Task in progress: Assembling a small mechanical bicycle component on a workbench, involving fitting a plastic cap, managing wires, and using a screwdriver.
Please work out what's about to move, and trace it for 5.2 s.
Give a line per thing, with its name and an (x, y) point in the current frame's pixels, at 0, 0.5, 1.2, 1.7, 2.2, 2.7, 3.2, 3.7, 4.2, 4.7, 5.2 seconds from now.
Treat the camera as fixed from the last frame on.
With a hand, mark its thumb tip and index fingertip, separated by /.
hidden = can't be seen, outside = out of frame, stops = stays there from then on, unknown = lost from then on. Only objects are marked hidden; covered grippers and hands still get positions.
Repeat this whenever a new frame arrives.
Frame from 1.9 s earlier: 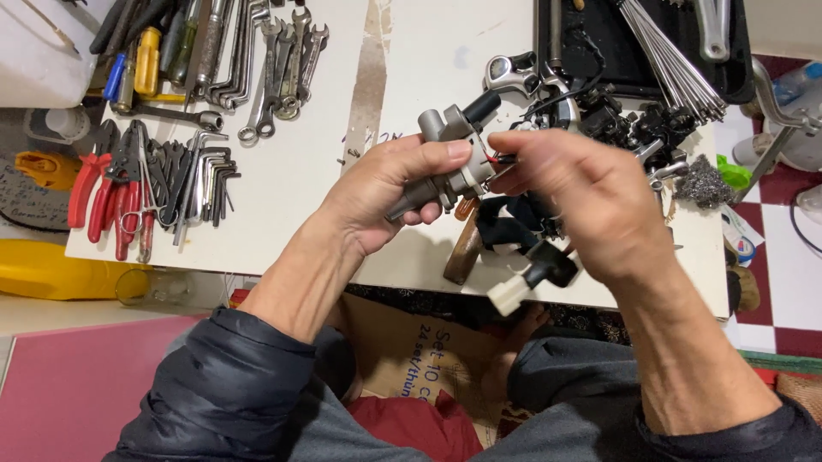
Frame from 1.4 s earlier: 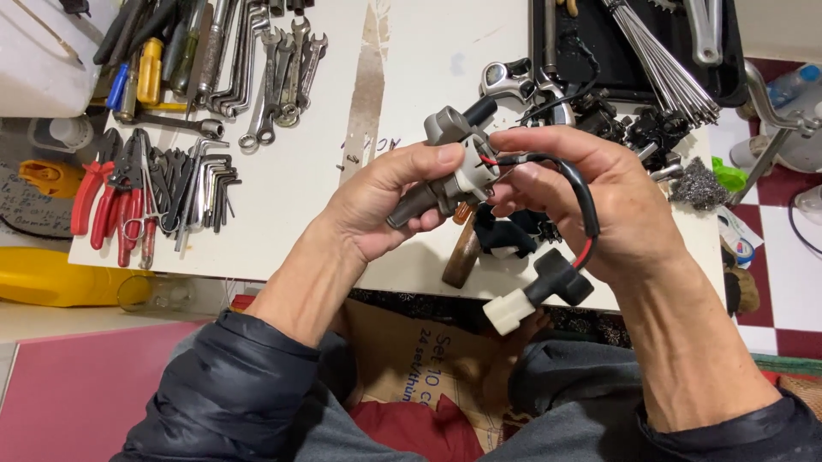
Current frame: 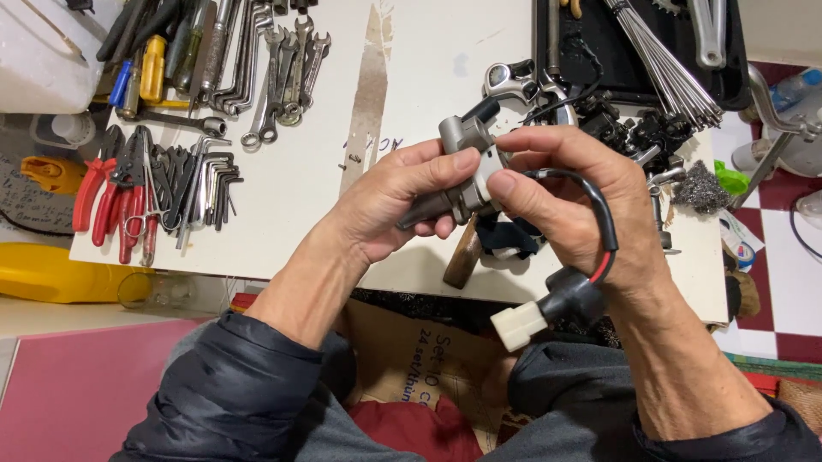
gray metal lock housing: (460, 167) (462, 165) (465, 167) (463, 165) (462, 164) (459, 163) (458, 164) (448, 145) (441, 160) (433, 129) (435, 125)
white plastic cap with wire harness: (491, 173) (496, 167) (495, 169) (494, 170) (493, 170) (515, 154) (541, 135) (470, 239) (418, 240) (424, 223) (424, 223)
left hand: (476, 156)/(482, 168) (473, 151)/(484, 165) (476, 151)/(480, 179) (480, 163)/(494, 159) (479, 162)/(496, 151) (460, 159)/(482, 147) (452, 167)/(476, 141) (432, 182)/(452, 116) (423, 195)/(461, 121) (425, 161)/(442, 100) (434, 157)/(440, 125)
right hand: (495, 182)/(499, 144) (503, 177)/(503, 138) (499, 181)/(503, 141) (496, 184)/(503, 144) (497, 181)/(502, 146) (526, 162)/(530, 125) (558, 136)/(561, 98) (459, 167)/(456, 155) (408, 178)/(434, 156) (490, 122)/(501, 109) (456, 133)/(457, 121)

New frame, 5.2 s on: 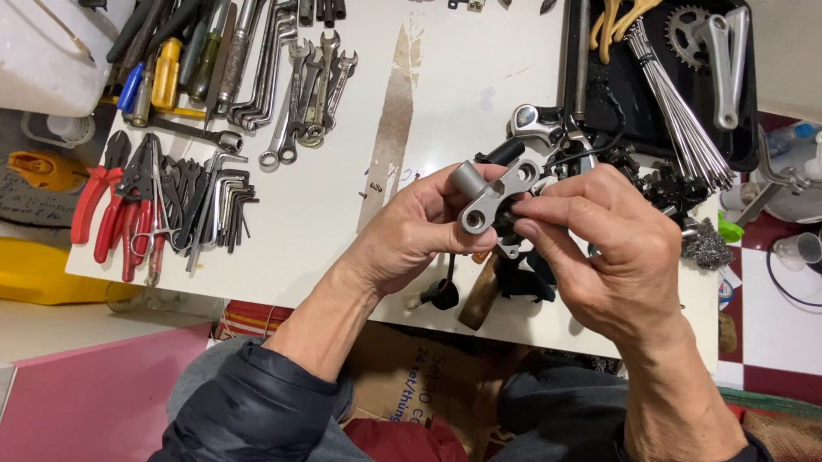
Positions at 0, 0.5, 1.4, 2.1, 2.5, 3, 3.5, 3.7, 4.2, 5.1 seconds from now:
gray metal lock housing: (495, 205) (506, 208) (507, 207) (514, 211) (514, 198) (512, 201) (512, 199) (500, 180) (469, 154) (456, 141)
white plastic cap with wire harness: (448, 272) (448, 272) (448, 272) (448, 272) (448, 272) (448, 272) (448, 272) (448, 272) (448, 272) (492, 200)
left hand: (493, 240)/(497, 202) (501, 248)/(514, 189) (503, 248)/(505, 186) (510, 251)/(509, 193) (509, 228)/(509, 173) (510, 231)/(514, 177) (509, 230)/(514, 178) (496, 213)/(501, 159) (463, 180)/(463, 128) (452, 167)/(460, 109)
right hand: (516, 216)/(519, 206) (516, 222)/(528, 216) (527, 221)/(530, 209) (525, 223)/(537, 217) (547, 211)/(538, 203) (541, 215)/(532, 200) (538, 218)/(530, 203) (576, 182)/(560, 170) (424, 249)/(455, 219) (489, 205)/(487, 175)

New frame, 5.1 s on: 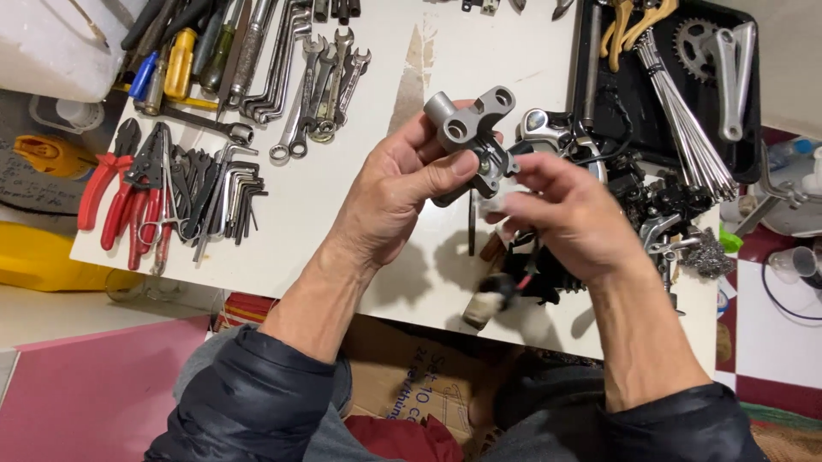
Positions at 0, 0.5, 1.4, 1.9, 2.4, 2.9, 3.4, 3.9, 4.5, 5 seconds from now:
gray metal lock housing: (475, 139) (488, 156) (497, 171) (500, 178) (503, 185) (503, 187) (504, 188) (509, 187) stops
white plastic cap with wire harness: (505, 199) (546, 187) (553, 189) (556, 192) (548, 200) (538, 200) (539, 200) (550, 201) (541, 201) (535, 206)
left hand: (472, 164)/(478, 108) (489, 177)/(497, 119) (500, 191)/(507, 141) (502, 197)/(511, 156) (509, 200)/(516, 169) (511, 203)/(515, 170) (513, 203)/(517, 170) (511, 196)/(523, 164) (512, 190)/(532, 170) (514, 197)/(528, 173)
right hand: (501, 204)/(500, 175) (561, 193)/(539, 158) (567, 196)/(557, 155) (563, 199)/(568, 156) (549, 210)/(558, 164) (541, 213)/(551, 170) (540, 214)/(551, 170) (557, 208)/(556, 163) (568, 204)/(563, 165) (550, 209)/(558, 171)

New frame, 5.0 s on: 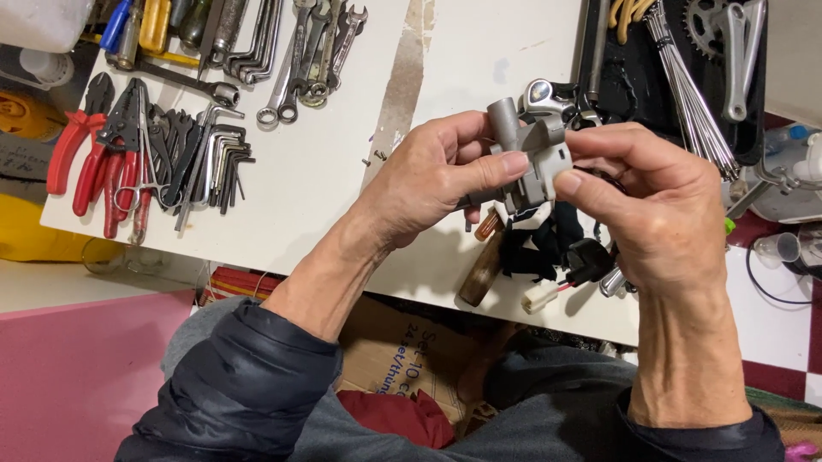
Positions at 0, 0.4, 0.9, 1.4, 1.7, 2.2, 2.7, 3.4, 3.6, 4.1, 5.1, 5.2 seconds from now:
gray metal lock housing: (519, 154) (526, 159) (534, 156) (532, 161) (533, 158) (537, 159) (535, 161) (531, 163) (527, 165) (522, 166) (528, 165) (528, 165)
white plastic cap with wire harness: (551, 168) (554, 171) (563, 168) (559, 174) (568, 171) (567, 172) (562, 174) (559, 177) (552, 181) (546, 180) (560, 174) (560, 175)
left hand: (523, 163)/(537, 139) (526, 168)/(540, 138) (534, 165)/(552, 136) (532, 173)/(547, 137) (535, 165)/(549, 137) (537, 168)/(554, 136) (536, 173)/(549, 136) (543, 170)/(547, 148) (551, 181)/(542, 154) (551, 176)/(531, 158) (542, 159)/(540, 161) (541, 157)/(546, 159)
right hand: (558, 179)/(568, 138) (559, 182)/(568, 143) (569, 183)/(587, 139) (562, 182)/(572, 144) (578, 175)/(581, 139) (572, 184)/(585, 140) (567, 189)/(582, 148) (562, 190)/(575, 155) (557, 193)/(569, 157) (550, 192)/(558, 156) (570, 188)/(578, 150) (571, 194)/(582, 155)

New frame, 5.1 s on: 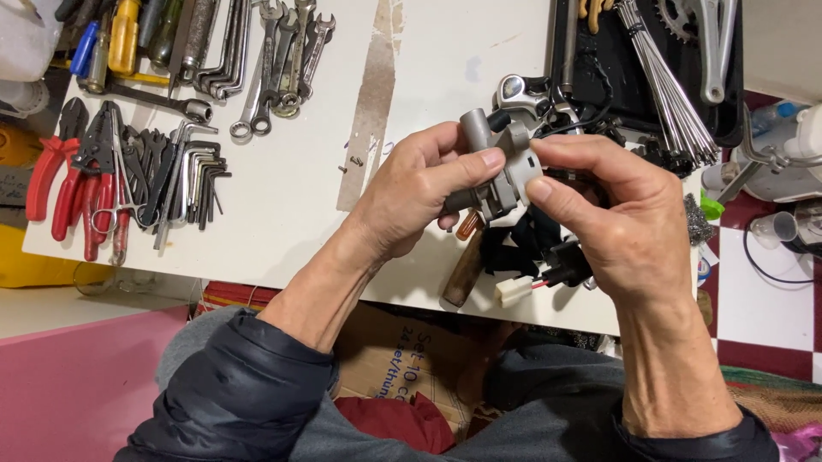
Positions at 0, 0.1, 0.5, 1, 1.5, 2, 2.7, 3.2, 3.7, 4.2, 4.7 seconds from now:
gray metal lock housing: (489, 163) (489, 163) (492, 167) (509, 158) (511, 159) (514, 161) (503, 165) (510, 165) stops
white plastic cap with wire harness: (521, 169) (521, 171) (524, 174) (536, 181) (545, 175) (540, 186) (535, 174) (540, 182) stops
left hand: (500, 156)/(502, 158) (498, 155)/(507, 156) (504, 160)/(506, 164) (512, 171)/(503, 156) (516, 169)/(519, 148) (518, 173)/(515, 158) (509, 161)/(516, 156) (515, 171)/(519, 152) (518, 173)/(523, 155) (518, 175)/(523, 157) (528, 182)/(516, 167)
right hand: (532, 184)/(538, 145) (533, 190)/(540, 149) (533, 188)/(538, 152) (542, 176)/(543, 130) (553, 172)/(548, 143) (543, 189)/(553, 146) (543, 193)/(551, 143) (543, 187)/(546, 150) (551, 184)/(552, 151) (545, 191)/(554, 153) (540, 184)/(552, 158)

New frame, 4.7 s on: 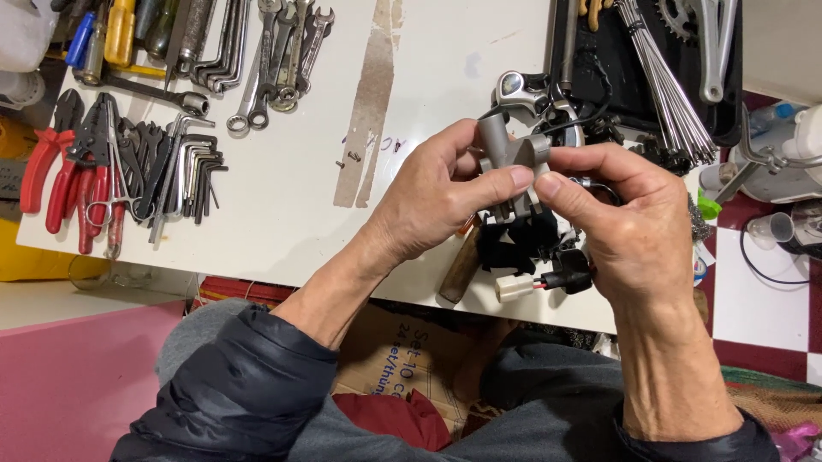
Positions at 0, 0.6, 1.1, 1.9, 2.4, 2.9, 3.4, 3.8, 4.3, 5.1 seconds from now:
gray metal lock housing: (511, 164) (507, 160) (504, 160) (500, 165) (508, 162) (504, 166) (503, 164) (504, 174) (510, 182) (499, 162)
white plastic cap with wire harness: (538, 182) (534, 182) (535, 181) (532, 186) (540, 182) (533, 187) (533, 184) (545, 171) (546, 164) (537, 168)
left hand: (526, 177)/(514, 163) (527, 182)/(507, 170) (521, 177)/(528, 150) (523, 185)/(515, 177) (531, 185)/(533, 158) (526, 183)/(526, 165) (525, 177)/(529, 156) (517, 154)/(533, 165) (522, 156)/(538, 179) (522, 183)/(524, 179)
right hand: (539, 180)/(551, 154) (537, 187)/(545, 165) (534, 204)/(548, 145) (524, 216)/(542, 156) (535, 199)/(550, 147) (525, 208)/(536, 160) (528, 205)/(539, 152) (526, 203)/(545, 158) (550, 181)/(541, 156) (516, 201)/(542, 154)

